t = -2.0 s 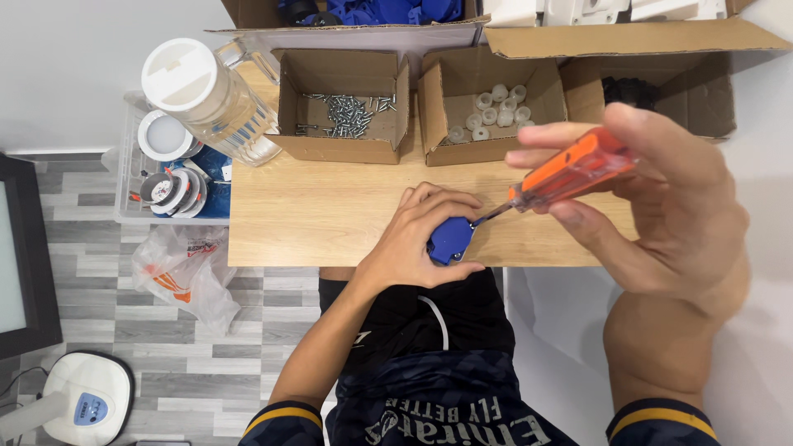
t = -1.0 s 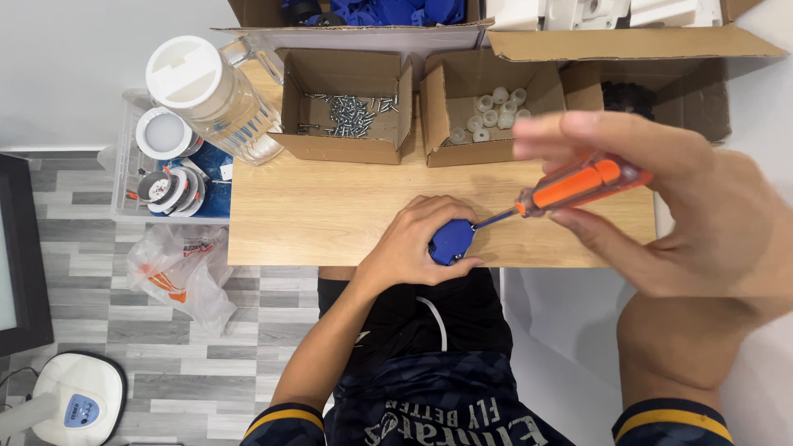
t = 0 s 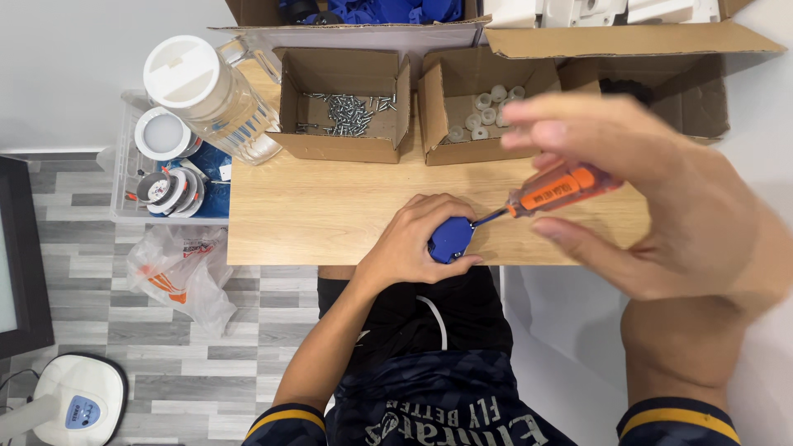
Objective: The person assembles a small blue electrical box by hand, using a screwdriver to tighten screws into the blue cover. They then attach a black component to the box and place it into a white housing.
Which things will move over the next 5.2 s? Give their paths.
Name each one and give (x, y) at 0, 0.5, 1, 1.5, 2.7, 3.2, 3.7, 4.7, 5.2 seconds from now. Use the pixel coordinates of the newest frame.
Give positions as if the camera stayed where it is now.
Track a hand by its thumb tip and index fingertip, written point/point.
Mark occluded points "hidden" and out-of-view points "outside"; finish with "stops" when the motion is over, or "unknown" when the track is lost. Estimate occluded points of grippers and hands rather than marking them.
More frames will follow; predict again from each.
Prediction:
orange-handled screwdriver: (554, 192) (550, 180) (539, 187) (553, 190) (553, 196) (533, 193) (556, 200) (553, 204) (539, 192)
right hand: (543, 219)/(540, 131) (496, 181)/(551, 114) (497, 175)/(524, 124) (513, 198)/(534, 137) (496, 192)/(540, 122) (479, 205)/(512, 127) (514, 199)/(539, 137) (554, 225)/(537, 161) (458, 190)/(524, 137)

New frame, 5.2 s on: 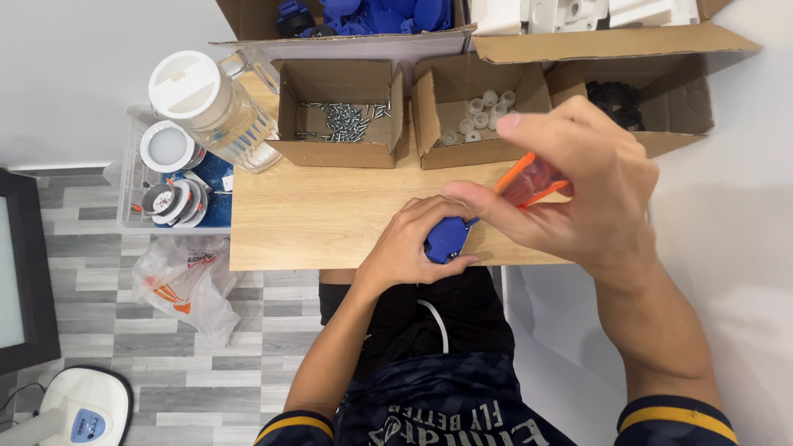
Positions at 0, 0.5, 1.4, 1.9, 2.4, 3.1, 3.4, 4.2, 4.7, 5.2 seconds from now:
orange-handled screwdriver: (523, 187) (531, 193) (525, 191) (538, 198) (523, 157) (521, 145) (525, 175) (535, 185) (486, 117) (404, 99)
electrical box with blue cover: (446, 240) (447, 239) (445, 238) (446, 236) (445, 232) (440, 225) (442, 230) (443, 226) (439, 214) (436, 213)
left hand: (477, 260)/(471, 218) (477, 261)/(471, 220) (477, 257)/(465, 221) (477, 257)/(466, 218) (473, 249)/(464, 210) (457, 257)/(458, 201) (465, 249)/(451, 204) (463, 245)/(451, 202) (472, 258)/(440, 182) (466, 245)/(433, 176)
right hand: (447, 188)/(506, 134) (539, 210)/(517, 145) (465, 216)/(499, 139) (531, 220)/(517, 149) (477, 168)/(520, 93) (490, 176)/(529, 78) (515, 202)/(536, 118) (506, 210)/(541, 141) (476, 134)/(545, 82) (391, 111)/(414, 84)

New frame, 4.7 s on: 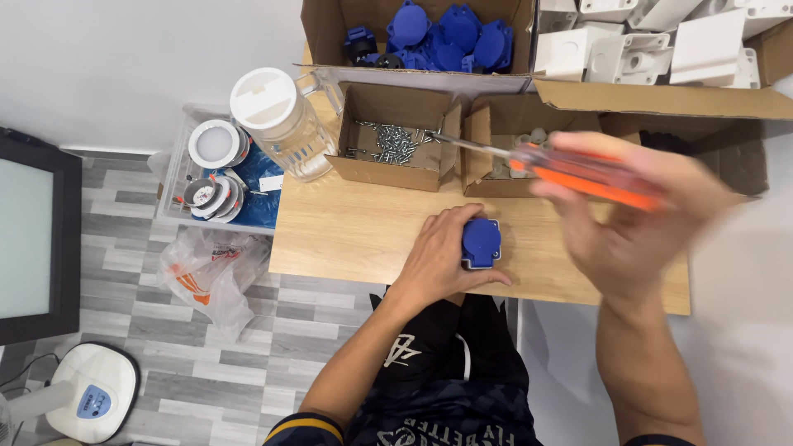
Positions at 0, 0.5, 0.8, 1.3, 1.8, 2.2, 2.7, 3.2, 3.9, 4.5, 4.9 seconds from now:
orange-handled screwdriver: (560, 165) (470, 134) (495, 143) (616, 274) (581, 298) (586, 307) (584, 310) (616, 315) (503, 311) (426, 330) (393, 225)
small silver screw: hidden hidden (416, 125) (458, 221) (439, 271) (435, 279) (434, 278) (463, 308) (490, 360) (460, 398) (461, 282)
left hand: (509, 290)/(484, 211) (507, 277)/(479, 205) (506, 272)/(481, 207) (439, 254)/(425, 223) (448, 277)/(449, 258) (444, 285)/(439, 277) (439, 284)/(434, 276) (455, 306)/(459, 309) (484, 357)/(477, 286) (436, 354)/(415, 285) (409, 241)/(337, 178)
right hand: (544, 178)/(629, 143) (454, 143)/(483, 122) (479, 145)/(527, 122) (653, 288)/(712, 290) (618, 310)/(662, 303) (619, 326)/(673, 314) (611, 331)/(667, 318) (634, 352)/(736, 304) (479, 324)/(496, 268) (472, 286)/(508, 204) (464, 276)/(475, 211)

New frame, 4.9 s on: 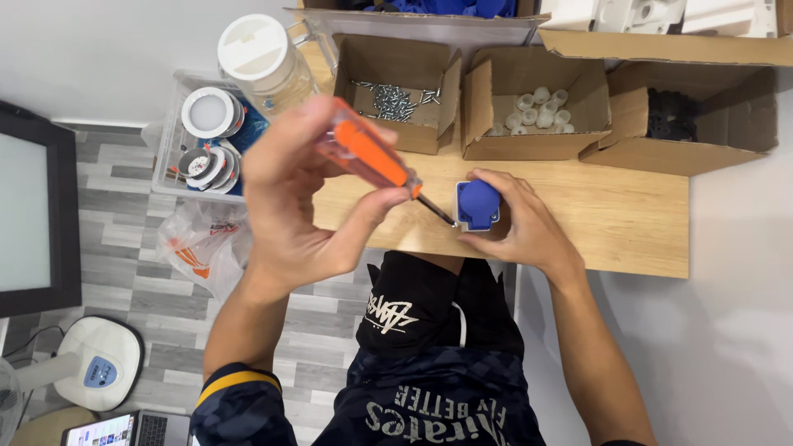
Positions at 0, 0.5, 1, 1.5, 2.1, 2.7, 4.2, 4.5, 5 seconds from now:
orange-handled screwdriver: (384, 165) (449, 167) (447, 163) (474, 179) (465, 153) hidden hidden (487, 204) (495, 196)
small silver screw: (455, 224) (466, 212) (469, 213) (480, 212) (476, 217) (482, 221) hidden hidden hidden
left hand: (402, 187)/(322, 105) (461, 188)/(440, 127) (489, 196)/(478, 91) (479, 182)/(454, 165) (538, 178)/(474, 100) (421, 157)/(465, 206) (530, 164)/(503, 130) (444, 196)/(519, 157) (482, 190)/(519, 132)
right hand: (461, 241)/(474, 173) (461, 242)/(473, 171) (460, 242)/(474, 171) (460, 242)/(472, 173) (460, 238)/(471, 179) (460, 237)/(477, 194) (461, 240)/(474, 180) (460, 240)/(476, 185) (460, 239)/(477, 190)

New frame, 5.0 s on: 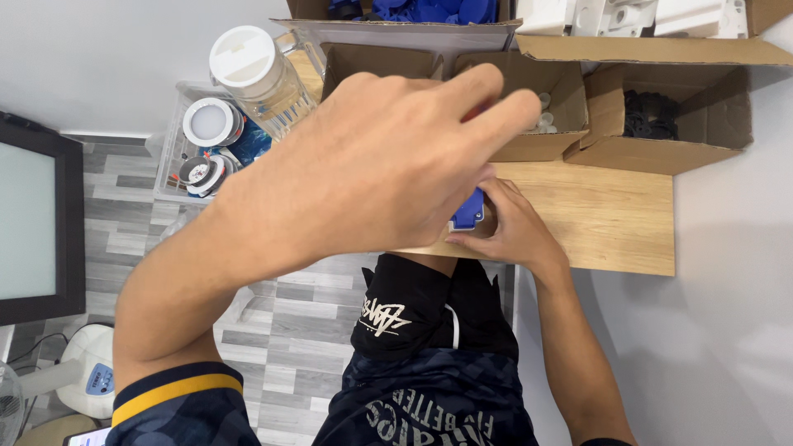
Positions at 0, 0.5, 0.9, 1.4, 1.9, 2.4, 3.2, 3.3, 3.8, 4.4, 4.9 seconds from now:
orange-handled screwdriver: (462, 192) (468, 184) (474, 178) (460, 159) (468, 159) (466, 165) (472, 161) (469, 167) (472, 153) (452, 159) (327, 196)
left hand: (454, 187)/(481, 130) (430, 190)/(496, 179) (494, 197)/(510, 113) (490, 167)/(460, 109) (501, 177)/(472, 109) (450, 167)/(486, 120) (455, 140)/(527, 111) (437, 172)/(519, 130) (445, 125)/(515, 169) (425, 131)/(498, 172) (230, 193)/(356, 241)
right hand: (448, 240)/(464, 192) (453, 232)/(466, 192) (451, 235)/(456, 195) (447, 239)/(462, 182) (450, 238)/(465, 198) (448, 241)/(462, 173) (450, 244)/(462, 192) (451, 245)/(462, 192) (452, 242)/(461, 186) stops

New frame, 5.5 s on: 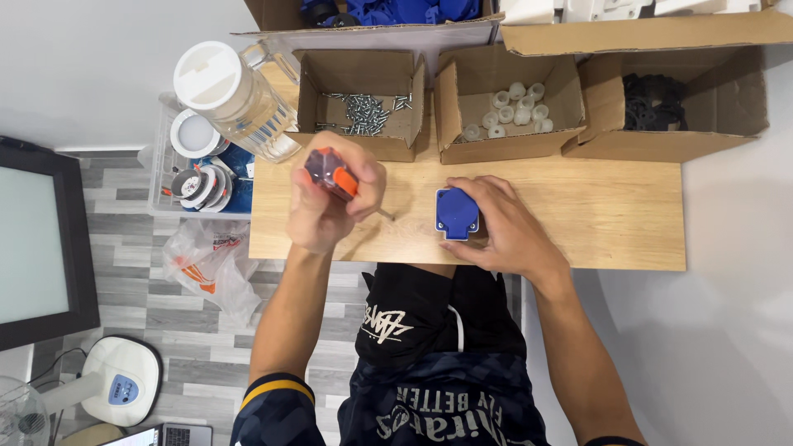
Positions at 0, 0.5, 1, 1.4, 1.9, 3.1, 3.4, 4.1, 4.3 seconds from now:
orange-handled screwdriver: (343, 182) (370, 177) (332, 205) (230, 94) (337, 70) (362, 221) (365, 216) (356, 217) (355, 216)
small silver screw: hidden hidden hidden hidden hidden (508, 214) (501, 205) (489, 207) (485, 212)
left hand: (293, 174)/(370, 174) (361, 190)/(387, 165) (352, 223)/(317, 173) (256, 83)/(62, 49) (352, 75)/(307, 27) (355, 235)/(250, 209) (349, 227)/(260, 210) (332, 220)/(249, 205) (336, 217)/(250, 199)
right hand: (448, 249)/(450, 181) (451, 248)/(452, 181) (450, 249)/(450, 180) (445, 248)/(448, 186) (446, 246)/(449, 183) (483, 212)/(496, 181) (490, 203)/(501, 200) (485, 203)/(489, 208) (484, 205)/(485, 214)

